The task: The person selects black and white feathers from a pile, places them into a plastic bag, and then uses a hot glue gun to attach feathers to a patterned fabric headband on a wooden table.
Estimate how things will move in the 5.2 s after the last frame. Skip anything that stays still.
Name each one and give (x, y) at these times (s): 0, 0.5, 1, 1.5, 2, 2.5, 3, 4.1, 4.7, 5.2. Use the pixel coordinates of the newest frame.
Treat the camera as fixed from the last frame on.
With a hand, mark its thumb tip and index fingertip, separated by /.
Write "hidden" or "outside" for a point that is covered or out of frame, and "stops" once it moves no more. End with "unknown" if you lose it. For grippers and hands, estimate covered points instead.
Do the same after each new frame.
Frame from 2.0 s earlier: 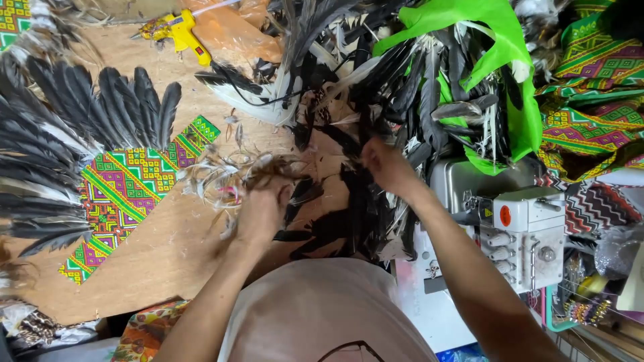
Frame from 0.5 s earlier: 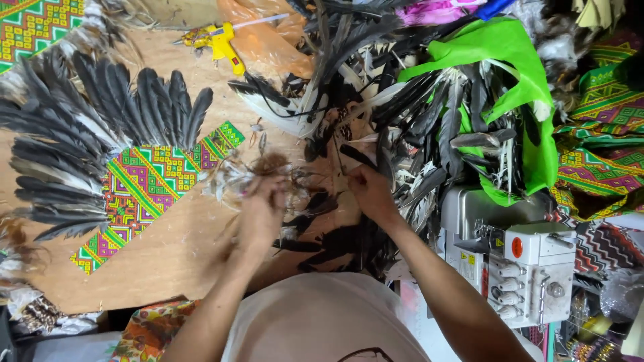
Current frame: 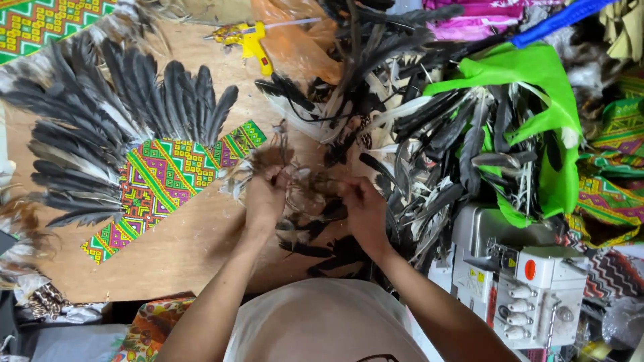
bunch of small brown feathers: (282, 179) (217, 169) (185, 183) (185, 169) (187, 173) (189, 175) (225, 175) (195, 175) stops
slim black feather: hidden (265, 134) (124, 149) (247, 133) (242, 147) (247, 150) (293, 152) (269, 142) hidden hidden
left hand: (288, 167)/(286, 172) (258, 156)/(258, 155) (165, 161)/(175, 162) (252, 166)/(260, 165) (242, 174)/(249, 171) (247, 178)/(255, 176) (282, 187)/(285, 191) (271, 154)/(271, 143) (261, 127)/(261, 124) (271, 135)/(271, 131)
right hand: (347, 185)/(342, 185) (300, 84)/(314, 80) (322, 64)/(323, 63) (309, 100)/(315, 84) (339, 69)/(340, 64) (325, 101)/(322, 98) (304, 171)/(295, 174) (342, 125)/(337, 130) (338, 110)/(332, 108) (326, 108)/(318, 104)

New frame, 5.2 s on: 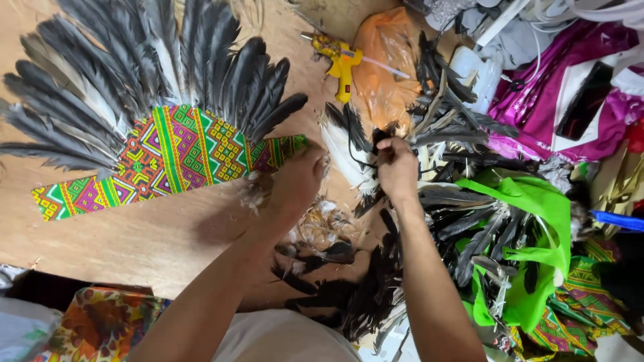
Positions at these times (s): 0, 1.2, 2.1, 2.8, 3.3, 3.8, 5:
bunch of small brown feathers: (260, 191) (260, 191) (279, 190) (276, 203) (269, 216) (273, 208) (275, 205)
bunch of white feathers: (348, 156) (348, 156) (348, 156) (348, 156) (348, 156) (348, 156) (480, 199)
left hand: (322, 161)/(322, 156) (377, 198)/(376, 190) (286, 191)/(297, 170) (248, 187)/(275, 184) (245, 195)/(264, 210) (229, 214)/(226, 207) (282, 209)/(287, 197)
right hand: (382, 159)/(377, 153) (384, 188)/(383, 184) (446, 202)/(448, 203) (396, 193)/(390, 190) (301, 218)/(293, 210) (304, 221)/(296, 209) (473, 208)/(472, 209)

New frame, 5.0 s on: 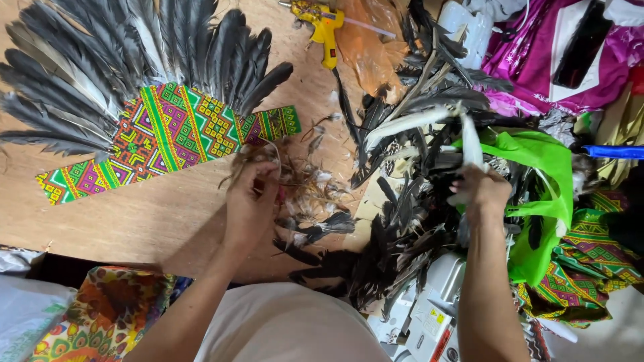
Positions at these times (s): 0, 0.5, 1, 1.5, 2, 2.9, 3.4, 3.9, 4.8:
orange plastic bag: (372, 48) (372, 48) (372, 48) (372, 48) (372, 48) (372, 48) (372, 48) (376, 25) (381, 37)
bunch of white feathers: (470, 151) (415, 145) stops
left hand: (272, 176)/(275, 164) (292, 162)/(295, 155) (328, 130)/(318, 114) (311, 183)/(307, 187) (346, 119)/(350, 106) (350, 142)/(350, 141) (354, 131)/(346, 144) (335, 145)/(332, 143) (303, 183)/(307, 182)
right hand: (468, 166)/(468, 168) (328, 124)/(329, 100) (324, 202)/(320, 195) (357, 117)/(360, 110) (335, 205)/(333, 195) (372, 127)/(368, 125) (359, 148)/(358, 149) (402, 90)/(398, 78) (435, 105)/(439, 110)

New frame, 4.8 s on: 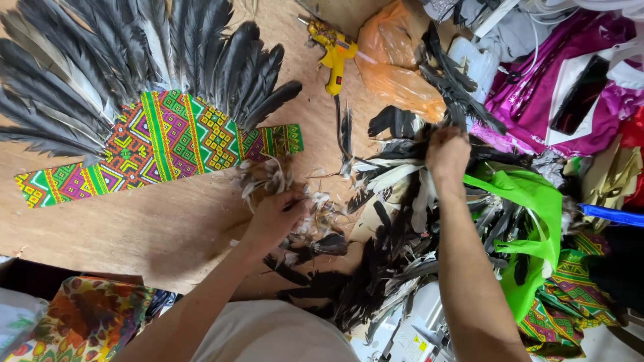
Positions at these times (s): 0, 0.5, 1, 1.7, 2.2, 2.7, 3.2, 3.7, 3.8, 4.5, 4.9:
bunch of white feathers: (423, 196) (423, 196) (423, 196) (423, 196) (423, 196) (419, 213) (423, 211) (427, 209) (427, 209) hidden hidden
left hand: (305, 203)/(308, 201) (303, 204)/(305, 205) (304, 198)/(307, 205) (332, 202)/(328, 198) (292, 203)/(293, 194) (335, 189)/(327, 185) (334, 176)/(332, 167) (338, 174)/(337, 171) (350, 178)/(343, 161) (290, 211)/(289, 206) (314, 197)/(306, 195)
right hand: (439, 134)/(441, 139) (372, 140)/(377, 141) (387, 155)/(384, 158) (354, 195)/(349, 193) (310, 224)/(308, 212) (403, 175)/(404, 153) (428, 205)/(434, 183) (410, 133)/(404, 140) (381, 165)/(376, 178) (378, 115)/(381, 112) (388, 130)/(398, 93)

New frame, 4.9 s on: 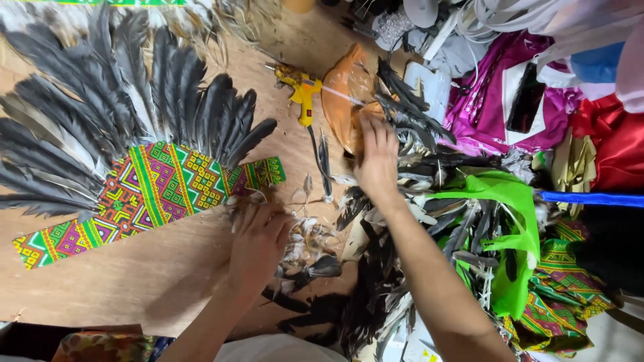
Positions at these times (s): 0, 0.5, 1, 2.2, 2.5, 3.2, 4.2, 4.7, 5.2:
orange plastic bag: (350, 99) (357, 113) (349, 136) (351, 135) (348, 148) (350, 155) (352, 150) stops
left hand: (295, 220)/(289, 220) (345, 134)/(347, 134) (332, 158)/(328, 160) (360, 156)/(360, 159) (327, 191)/(317, 204) (337, 196)/(337, 194) (342, 177)/(341, 177) (354, 160)/(365, 152) (322, 137)/(319, 126)
right hand: (357, 150)/(360, 117) (358, 171)/(365, 172) (365, 154)/(375, 147) (381, 168)/(375, 154) (373, 195)/(374, 195) (371, 188)/(370, 175) (369, 162)/(369, 158) (378, 144)/(378, 144) (367, 146)/(362, 143)

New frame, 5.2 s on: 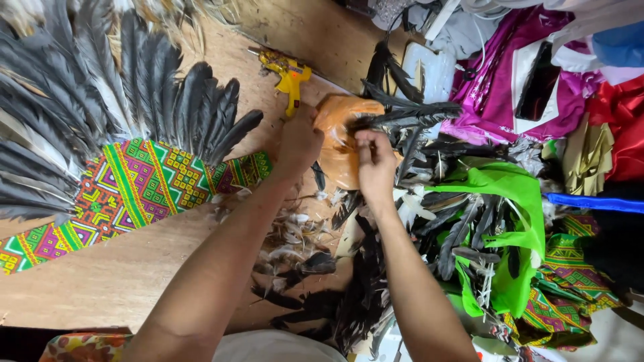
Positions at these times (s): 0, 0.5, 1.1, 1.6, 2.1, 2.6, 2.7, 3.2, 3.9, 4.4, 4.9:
orange plastic bag: (347, 139) (347, 143) (350, 141) (352, 129) (350, 130) (342, 135) (343, 136) (344, 132) (347, 133) (317, 147) (313, 187)
left hand: (318, 128)/(314, 116) (310, 124)/(309, 117) (316, 136)/(325, 132) (332, 123)/(315, 120) (335, 131)/(316, 122) (317, 134)/(311, 123) (316, 133)/(312, 122) (320, 132)/(324, 90) (318, 128)/(330, 90) (290, 122)/(270, 99) (278, 176)/(288, 171)
right hand: (364, 140)/(359, 137) (326, 129)/(330, 130) (342, 142)/(341, 135) (315, 230)/(308, 222) (316, 180)/(316, 169) (351, 121)/(349, 118) (364, 110)/(361, 111) (348, 111)/(351, 103) (298, 217)/(301, 226) (307, 214)/(310, 209) (312, 220)/(311, 208)

